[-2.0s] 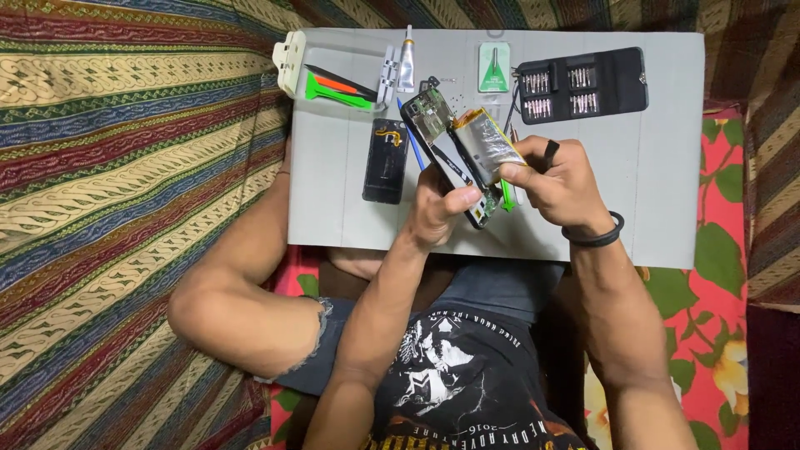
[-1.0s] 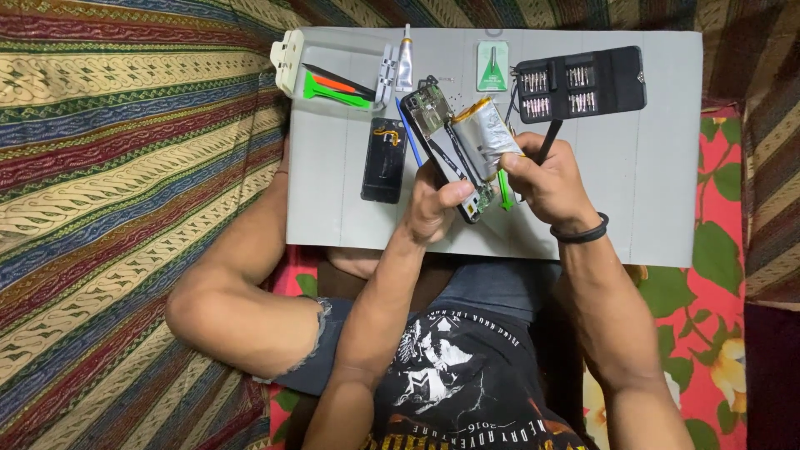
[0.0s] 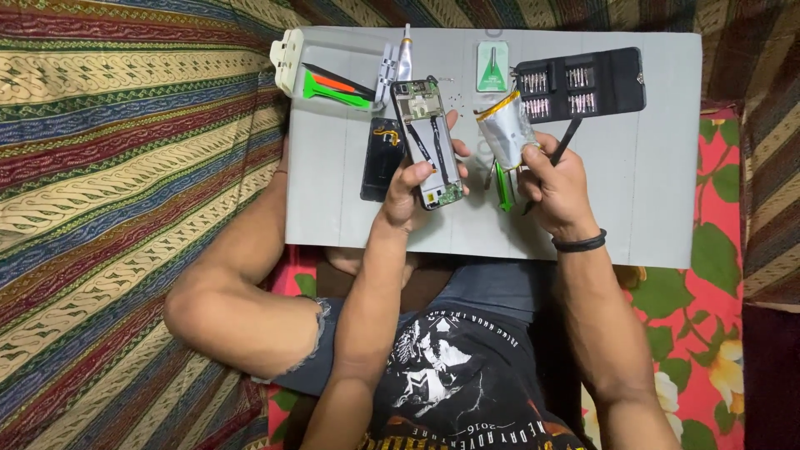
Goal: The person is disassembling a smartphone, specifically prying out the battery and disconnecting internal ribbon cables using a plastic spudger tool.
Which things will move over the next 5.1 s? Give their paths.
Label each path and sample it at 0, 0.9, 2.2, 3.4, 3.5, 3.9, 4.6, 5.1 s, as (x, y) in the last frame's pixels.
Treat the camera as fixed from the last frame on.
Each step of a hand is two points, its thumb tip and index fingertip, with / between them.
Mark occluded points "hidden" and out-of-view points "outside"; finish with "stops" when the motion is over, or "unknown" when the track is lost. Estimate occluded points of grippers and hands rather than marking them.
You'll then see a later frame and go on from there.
opened smartphone: (428, 143) (431, 139) (432, 145) (411, 160) (412, 160) (410, 161) (414, 159) (423, 155)
silver phone battery: (506, 129) (602, 150) (580, 146) stops
black plastic spudger: (556, 155) (656, 160) (495, 196) (446, 218) (445, 218) (443, 220) (452, 216) (463, 213)
left hand: (428, 165)/(451, 115) (435, 163)/(448, 116) (399, 139)/(460, 117) (417, 146)/(399, 124) (420, 147)/(400, 125) (419, 146)/(392, 121) (420, 141)/(404, 126) (375, 134)/(391, 106)
right hand: (530, 147)/(524, 140) (619, 163)/(625, 155) (475, 190)/(477, 187) (448, 204)/(453, 198) (449, 203)/(453, 198) (446, 203)/(449, 197) (449, 204)/(452, 198) (460, 201)/(458, 198)

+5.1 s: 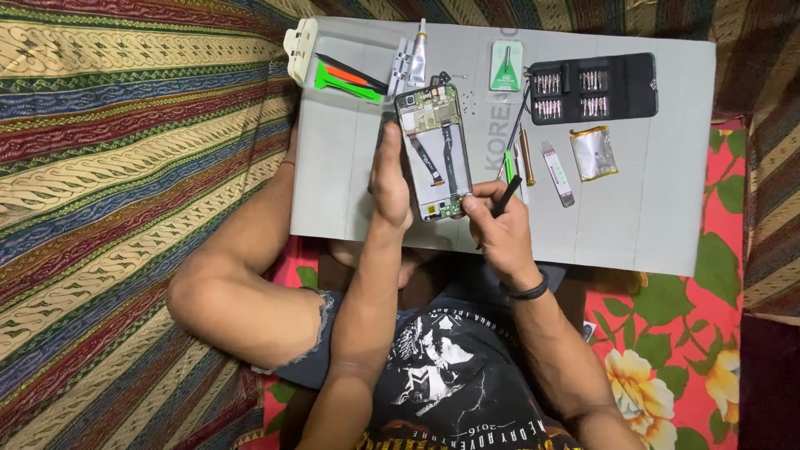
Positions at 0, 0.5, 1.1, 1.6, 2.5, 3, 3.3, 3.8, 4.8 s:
opened smartphone: (435, 153) (435, 153) (427, 148) (413, 144) (407, 143) (430, 150) (449, 162) stops
black plastic spudger: (501, 204) (500, 204) (512, 179) (550, 153) (549, 163) (549, 163) hidden hidden hidden
copper precision screwdriver: (525, 156) (525, 156) (525, 156) (525, 156) (530, 146) (553, 116) (482, 162) (463, 161) (466, 163)
left hand: (390, 128)/(408, 101) (389, 124)/(448, 106) (381, 118)/(438, 101) (371, 114)/(420, 104) (365, 116)/(411, 104) (390, 118)/(444, 107) (406, 126)/(469, 119) (411, 130)/(474, 123) (415, 134)/(464, 126)
right hand: (469, 201)/(467, 198) (469, 203)/(466, 198) (519, 173)/(492, 177) (546, 166)/(556, 155) (532, 159)/(544, 161) (562, 137)/(569, 134) (490, 167)/(488, 153) (475, 163)/(474, 159) (476, 163)/(480, 160)

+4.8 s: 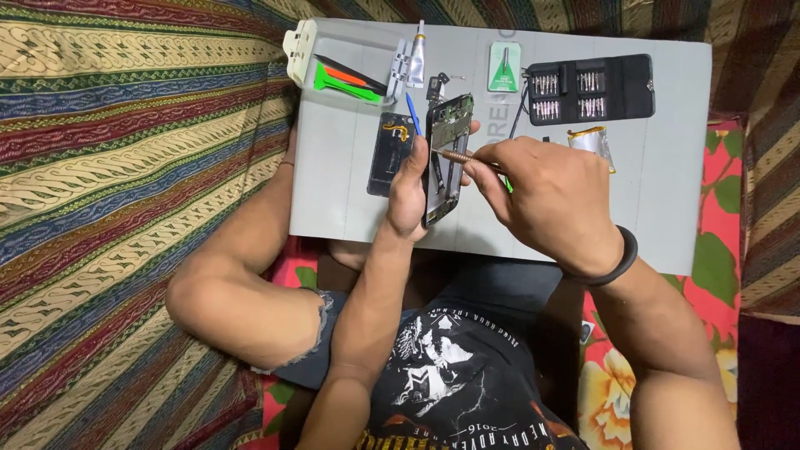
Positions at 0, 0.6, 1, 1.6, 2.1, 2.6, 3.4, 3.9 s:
left hand: (415, 133)/(464, 125) (422, 136)/(463, 124) (427, 136)/(465, 130) (429, 129)/(467, 131) stops
right hand: (476, 161)/(480, 159) (466, 164)/(480, 145) (469, 153)/(483, 146) (475, 156)/(479, 145) (470, 151)/(480, 149) (472, 152)/(475, 146) (465, 148)/(471, 134) (464, 149)/(471, 135)

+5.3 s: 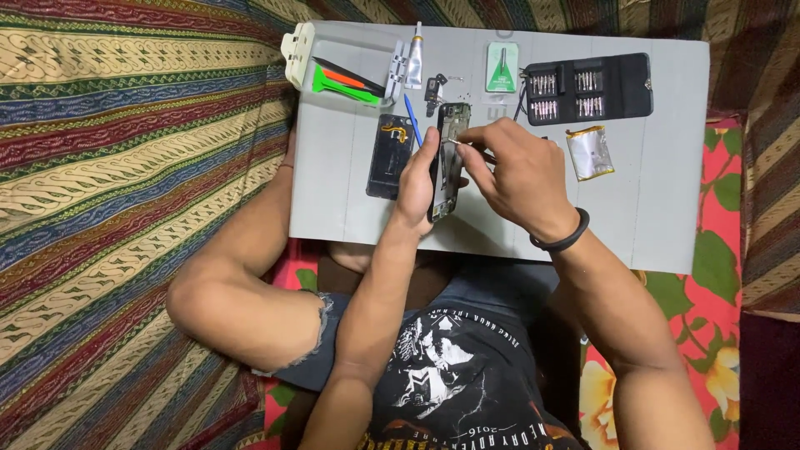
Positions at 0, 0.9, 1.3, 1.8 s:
left hand: (430, 130)/(458, 149) (437, 133)/(461, 134) (438, 134)/(457, 129) (435, 132)/(454, 130)

